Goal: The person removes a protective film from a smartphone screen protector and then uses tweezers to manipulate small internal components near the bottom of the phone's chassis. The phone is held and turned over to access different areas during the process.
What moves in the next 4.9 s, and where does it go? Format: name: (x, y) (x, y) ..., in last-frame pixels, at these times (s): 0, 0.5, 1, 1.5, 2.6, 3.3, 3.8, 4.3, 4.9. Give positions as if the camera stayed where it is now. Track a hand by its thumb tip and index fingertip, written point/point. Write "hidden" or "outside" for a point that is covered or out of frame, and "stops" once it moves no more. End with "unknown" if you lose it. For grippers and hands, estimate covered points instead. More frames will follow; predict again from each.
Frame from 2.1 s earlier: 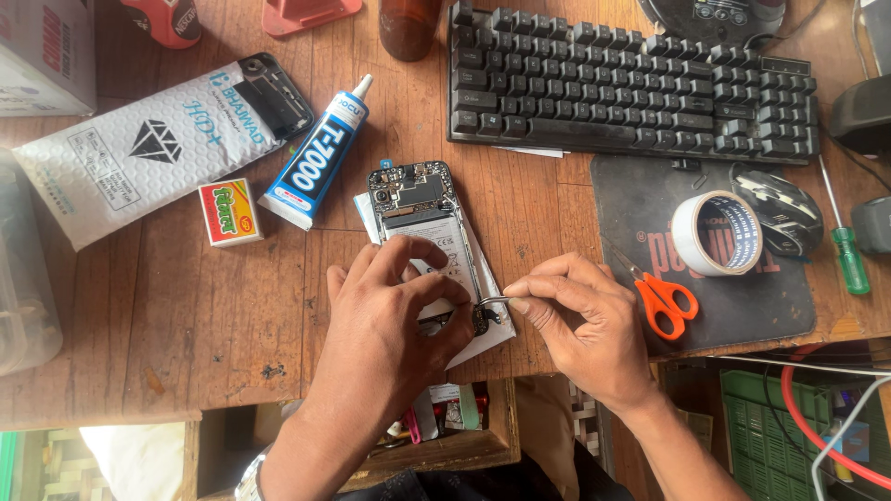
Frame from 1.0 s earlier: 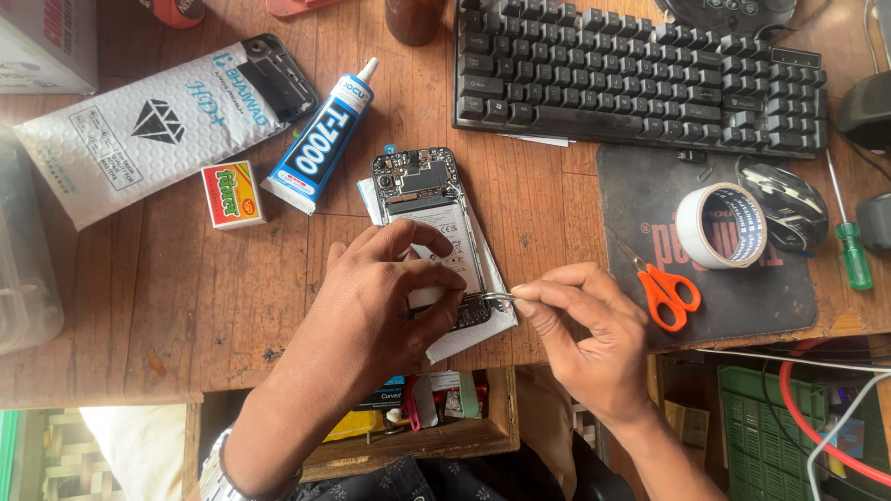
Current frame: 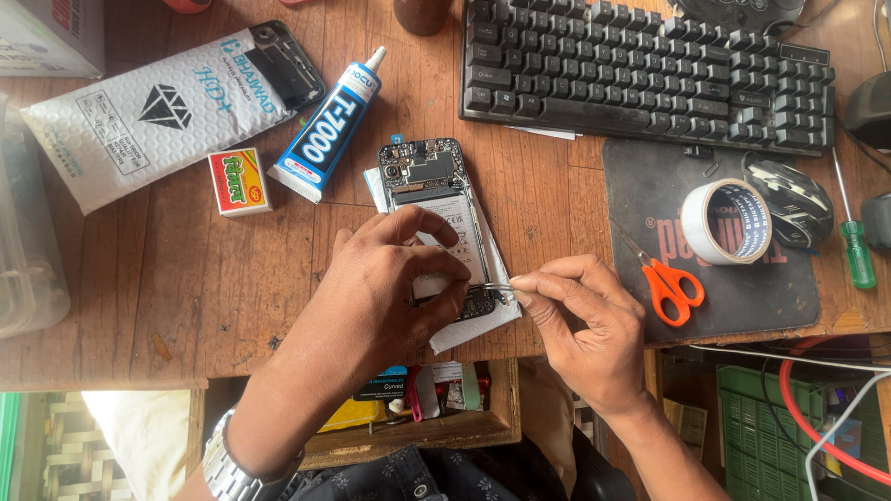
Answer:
curved metal tweezers: (515, 288) (519, 284) (518, 282) (518, 283) (505, 285) (532, 342) (511, 355) (509, 357) (493, 326)
left hand: (454, 308)/(462, 286) (469, 285)/(464, 270) (466, 270)/(457, 260) (470, 275)/(461, 263) (466, 274)/(457, 256) (470, 277)/(463, 262) (478, 278)/(475, 262) (473, 273)/(462, 254) (477, 274)/(470, 258)
right hand: (519, 296)/(519, 277) (520, 291)/(521, 272) (521, 289)/(520, 273) (520, 286)/(519, 271) (514, 290)/(511, 280) (515, 344)/(526, 324) (494, 339)/(502, 320) (488, 341)/(498, 320) (487, 338)/(493, 319)

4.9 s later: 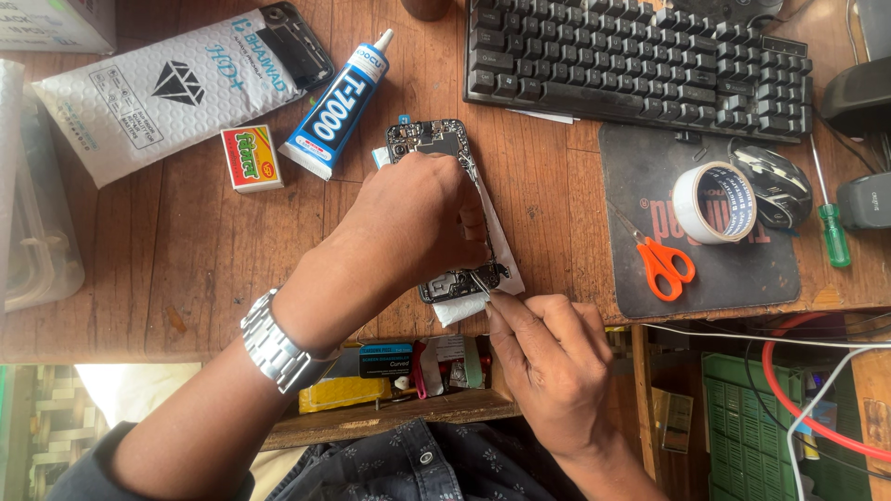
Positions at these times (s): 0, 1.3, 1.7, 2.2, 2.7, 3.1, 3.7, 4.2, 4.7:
curved metal tweezers: (494, 302) (514, 326) (515, 325) (514, 326) (514, 327) (521, 322) (515, 318) (516, 315) (531, 302)
left hand: (478, 252)/(471, 236) (472, 252)/(470, 236) (472, 252)/(471, 235) (469, 251)/(470, 240) (472, 253)/(466, 237) (470, 251)/(466, 236) (473, 249)/(465, 234) (476, 246)/(472, 230) (467, 280)/(475, 256)
right hand: (489, 315)/(494, 295) (497, 310)/(505, 294) (498, 312)/(502, 295) (495, 309)/(499, 295) (497, 309)/(501, 297) (505, 305)/(509, 291) (501, 305)/(504, 291) (499, 300)/(503, 286) (526, 307)/(531, 288)

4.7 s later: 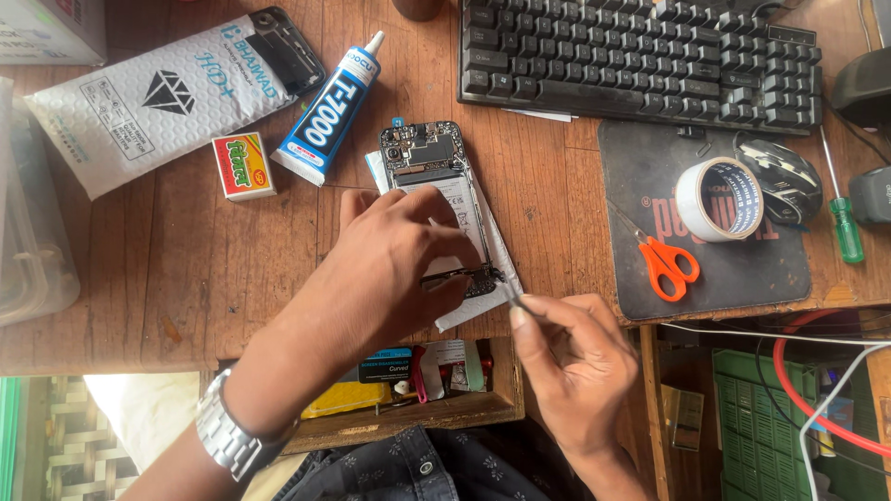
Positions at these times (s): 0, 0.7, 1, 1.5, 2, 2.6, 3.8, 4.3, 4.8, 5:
curved metal tweezers: (528, 313) (514, 327) (507, 315) (505, 321) (488, 349) (507, 338) (527, 325) (515, 332) (507, 328) (510, 339)
small black phone circuit board: (479, 281) (473, 281) (473, 282) (470, 280) (465, 286) (465, 284) (471, 280) (465, 285) stops
left hand: (461, 292)/(469, 268) (454, 301)/(461, 275) (452, 303)/(457, 277) (452, 287)/(452, 271) (450, 295)/(451, 274) (443, 294)/(449, 271) (444, 291)/(449, 271) (445, 300)/(450, 271) (434, 306)/(448, 238) (436, 307)/(437, 215)
right hand: (523, 318)/(527, 299) (483, 321)/(488, 271) (501, 313)/(486, 268) (505, 307)/(482, 270) (503, 307)/(486, 277) (491, 310)/(478, 273) (488, 314)/(488, 265) (513, 313)/(478, 277) (496, 310)/(475, 272) (491, 314)/(473, 277)

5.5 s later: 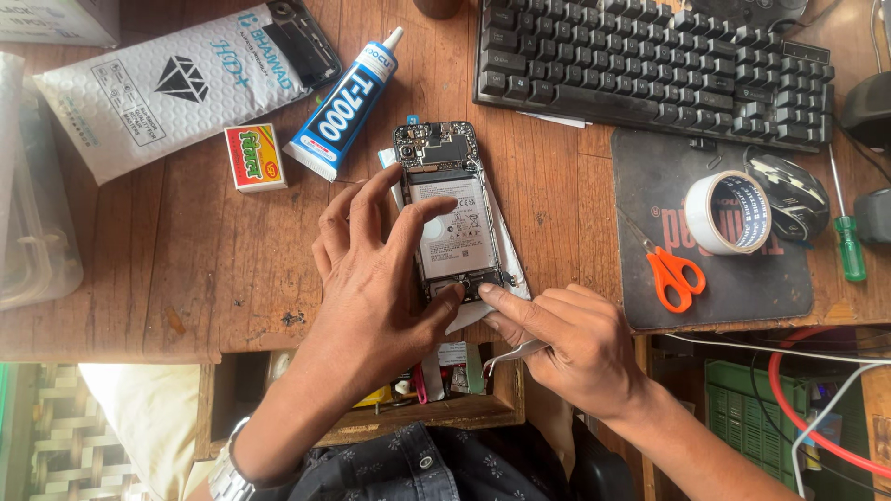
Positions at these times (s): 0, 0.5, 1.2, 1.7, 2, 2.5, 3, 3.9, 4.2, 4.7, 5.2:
curved metal tweezers: (526, 349) (554, 325) (534, 312) (555, 287) (559, 291) (538, 317) (522, 332) (516, 346) (511, 345) (518, 344) (520, 329)
small black phone circuit board: (477, 284) (481, 281) (478, 278) (482, 263) (485, 250) (484, 253) (485, 283) (487, 284) (483, 282) (484, 289) (481, 282)
left hand: (451, 303)/(450, 201) (451, 297)/(452, 226) (452, 315)/(449, 289) (456, 278)/(449, 266) (462, 260)/(450, 250) (460, 258)/(447, 246) (458, 324)/(467, 298) (479, 268)/(481, 258) (482, 247)/(481, 239) (481, 256)/(476, 248) (478, 258)/(476, 251)
right hand: (495, 325)/(486, 288) (509, 302)/(516, 271) (529, 292)/(503, 272) (510, 273)/(514, 237) (517, 279)/(521, 239) (502, 303)/(504, 279) (503, 309)/(504, 282) (504, 317)/(500, 288) (513, 318)/(499, 284) (531, 310)/(501, 290) (501, 307)/(497, 288)

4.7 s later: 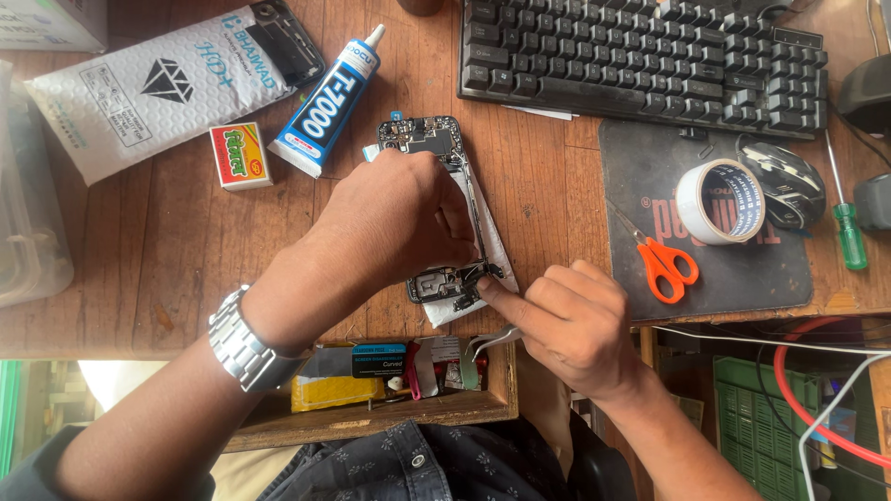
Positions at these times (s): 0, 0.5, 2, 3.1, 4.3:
curved metal tweezers: (505, 337) (507, 323) (566, 334) (550, 303) (543, 301)
right hand: (518, 303)/(486, 283) (489, 302)/(482, 282) (519, 322)/(523, 286) (513, 290)/(523, 272) (509, 291)/(520, 271)

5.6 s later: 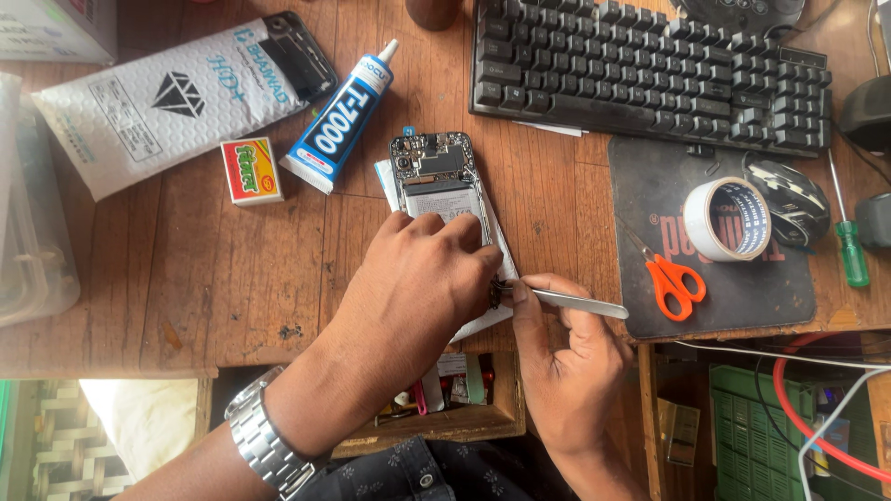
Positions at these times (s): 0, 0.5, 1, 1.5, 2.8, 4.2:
curved metal tweezers: (564, 301) (562, 301) (563, 303) (556, 306) (560, 274) (549, 289)
left hand: (471, 292)/(474, 274) (466, 300)/(466, 287) (471, 297)/(466, 290) (471, 290)/(465, 286) (470, 292)/(472, 279) (462, 307)/(459, 285)
right hand: (521, 292)/(532, 272) (519, 291)/(528, 275) (517, 297)/(524, 278) (517, 296)/(524, 280) (516, 277)/(522, 261) (505, 287)/(510, 269)

